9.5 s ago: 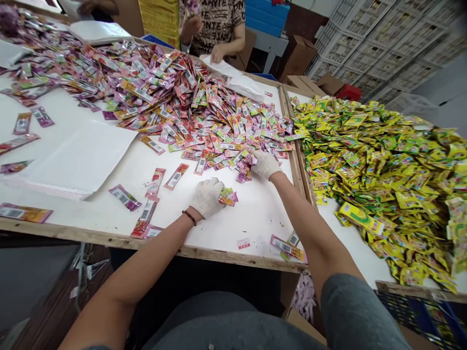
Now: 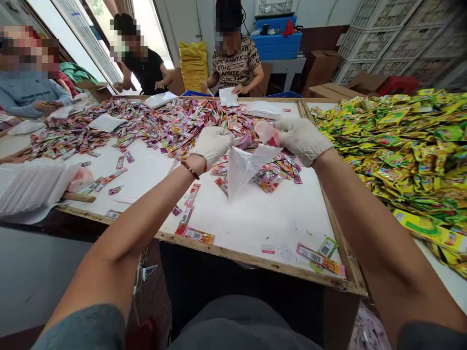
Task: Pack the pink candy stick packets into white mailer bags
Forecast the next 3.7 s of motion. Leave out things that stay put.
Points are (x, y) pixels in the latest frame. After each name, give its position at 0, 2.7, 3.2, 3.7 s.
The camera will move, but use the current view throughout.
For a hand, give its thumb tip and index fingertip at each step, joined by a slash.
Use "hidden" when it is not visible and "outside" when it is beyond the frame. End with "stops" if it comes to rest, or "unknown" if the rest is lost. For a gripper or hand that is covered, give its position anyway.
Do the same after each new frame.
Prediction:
white mailer bag: (247, 165) (255, 245) (258, 252) (258, 247)
left hand: (230, 141)/(226, 146) (244, 276)/(243, 283) (233, 277)/(232, 281) (220, 263)/(219, 244)
right hand: (266, 137)/(265, 136) (249, 253)/(241, 241) unknown

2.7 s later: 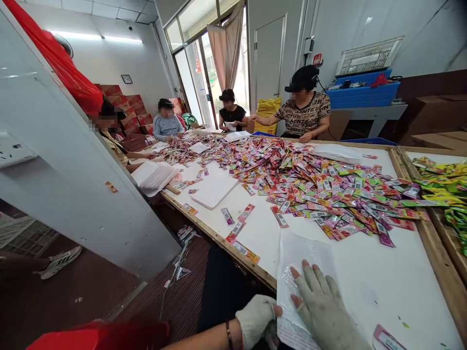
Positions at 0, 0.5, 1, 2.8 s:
left hand: (287, 312)/(282, 322) (274, 303)/(271, 308) (263, 280)/(266, 261) unknown

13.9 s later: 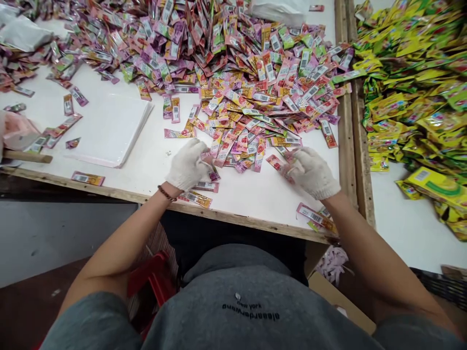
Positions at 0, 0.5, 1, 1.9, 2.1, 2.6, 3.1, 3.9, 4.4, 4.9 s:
handful of pink candy packets: hidden (203, 187) (206, 173) (217, 141) (217, 143) (215, 136) (244, 132) (277, 132) (253, 115) (254, 182)
handful of pink candy packets: (281, 165) (273, 172) (264, 166) (283, 138) (281, 148) (252, 154) (265, 152) (288, 150) (319, 123) (295, 128)
left hand: (214, 160)/(213, 156) (198, 185)/(207, 181) (199, 175)/(204, 173) (222, 150)/(217, 144) (217, 152)/(214, 150) (217, 143)/(213, 139) (237, 142)/(240, 130) (291, 130)/(281, 127) (251, 127)/(251, 122) (245, 183)/(250, 177)
right hand: (282, 165)/(281, 158) (280, 173)/(279, 173) (267, 162)/(265, 161) (278, 146)/(284, 142) (281, 155)/(282, 154) (253, 157)/(251, 155) unknown

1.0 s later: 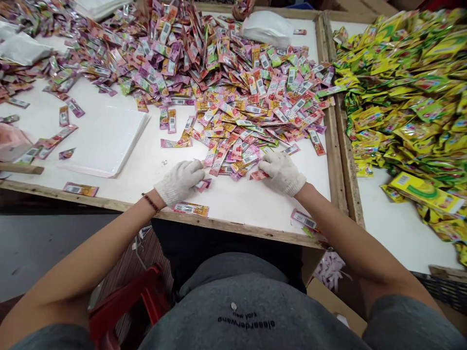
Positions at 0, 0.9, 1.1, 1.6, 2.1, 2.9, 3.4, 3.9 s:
handful of pink candy packets: (203, 182) (213, 150) (213, 152) (211, 145) (238, 142) (270, 141) (247, 127) (249, 189)
handful of pink candy packets: (259, 174) (275, 148) (274, 156) (247, 162) (259, 161) (280, 158) (308, 133) (286, 137)
left hand: (196, 184)/(201, 182) (217, 160)/(213, 153) (213, 162)/(210, 159) (213, 152)/(209, 149) (232, 152)/(234, 140) (282, 140)/(273, 137) (245, 137)/(245, 132) (241, 191)/(246, 185)
right hand: (262, 170)/(259, 169) (271, 155)/(277, 151) (274, 163)/(275, 162) (248, 165)/(246, 163) unknown

